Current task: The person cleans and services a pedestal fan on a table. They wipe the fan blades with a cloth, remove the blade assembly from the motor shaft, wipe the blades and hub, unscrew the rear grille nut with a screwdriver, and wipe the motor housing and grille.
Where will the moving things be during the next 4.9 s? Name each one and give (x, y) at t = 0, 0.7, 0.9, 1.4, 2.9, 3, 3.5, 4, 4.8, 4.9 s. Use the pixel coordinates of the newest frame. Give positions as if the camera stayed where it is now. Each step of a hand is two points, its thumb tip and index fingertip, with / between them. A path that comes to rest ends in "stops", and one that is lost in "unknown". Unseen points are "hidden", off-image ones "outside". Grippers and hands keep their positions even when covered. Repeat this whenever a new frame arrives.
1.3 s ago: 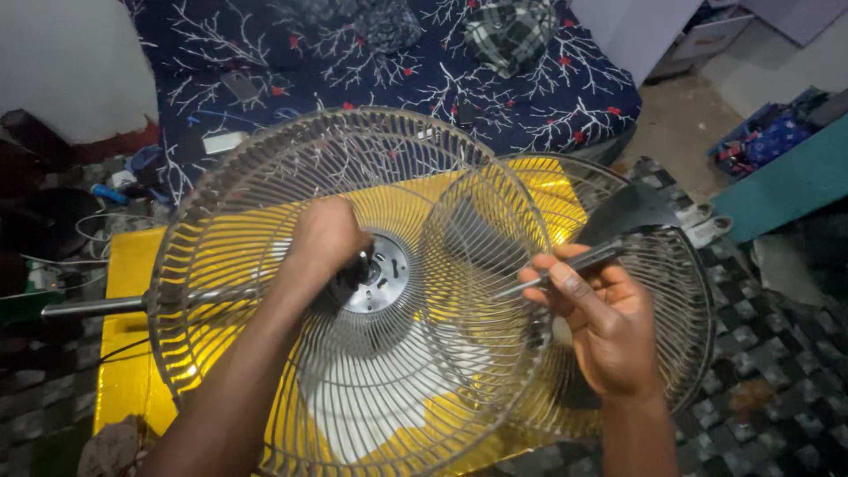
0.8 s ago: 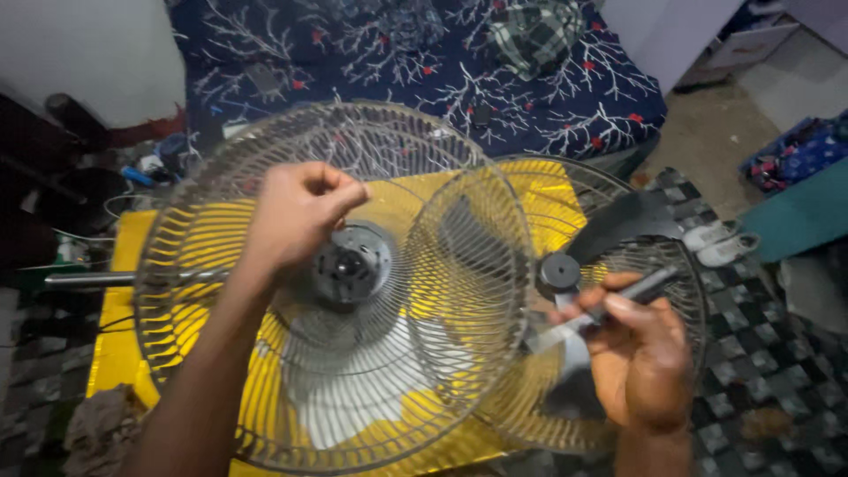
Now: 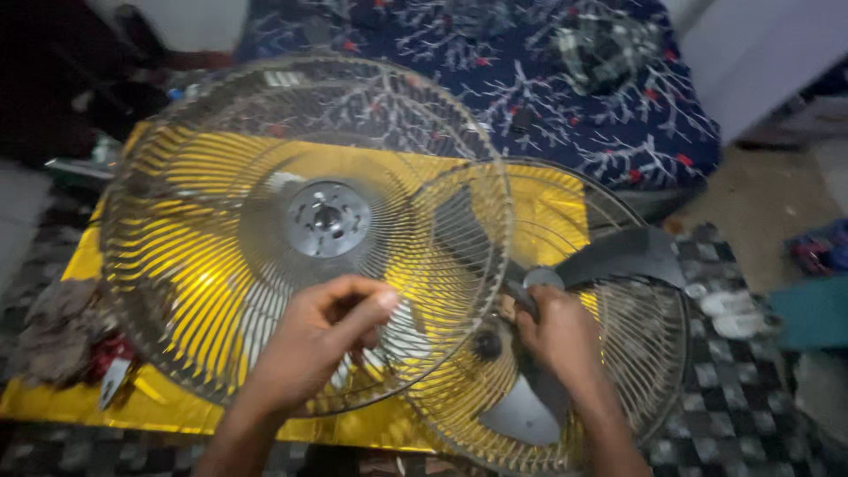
dark-handled screwdriver: (521, 297) (239, 341) (152, 355) outside hidden hidden hidden (79, 298) stops
crumpled grey-brown cleaning cloth: (69, 334) (69, 334) (69, 334) (51, 332) (395, 235) (378, 218) (362, 202) (351, 258) (372, 238) (392, 225)
left hand: (389, 305)/(397, 308) (88, 337)/(113, 327) (17, 340)/(57, 334) outside (172, 218)/(130, 150) (170, 212)/(130, 147) (169, 218)/(136, 154) (174, 214)/(137, 151) (170, 209)/(144, 148) (169, 206)/(144, 144)
right hand: (519, 311)/(530, 295) (554, 292)/(559, 295) (522, 285)/(535, 254) outside (373, 224)/(378, 205) (365, 212)/(357, 191) (353, 225)/(330, 187) (321, 256)/(339, 251) (343, 271)/(334, 246) (366, 251)/(354, 229)

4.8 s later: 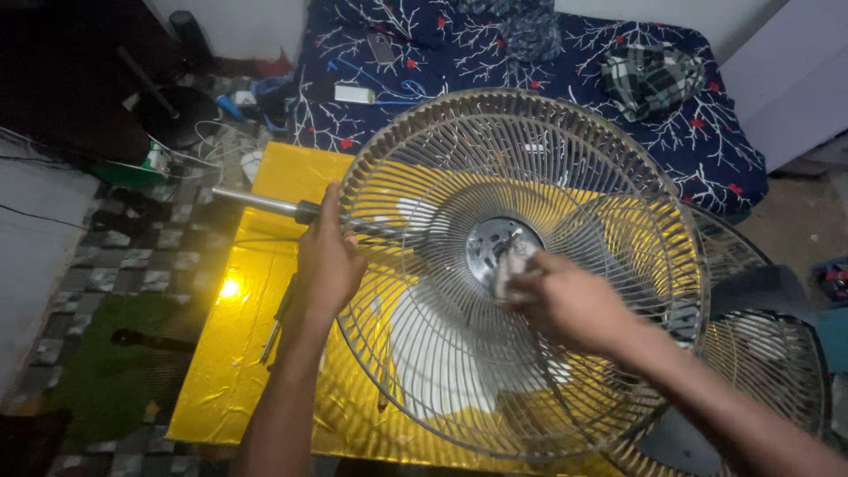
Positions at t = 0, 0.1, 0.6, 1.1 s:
crumpled grey-brown cleaning cloth: (515, 269) (536, 258) (503, 280) (464, 229)
right hand: (525, 306)/(507, 280) (544, 287)/(525, 264) (519, 312)/(495, 280) (466, 254)/(470, 230)

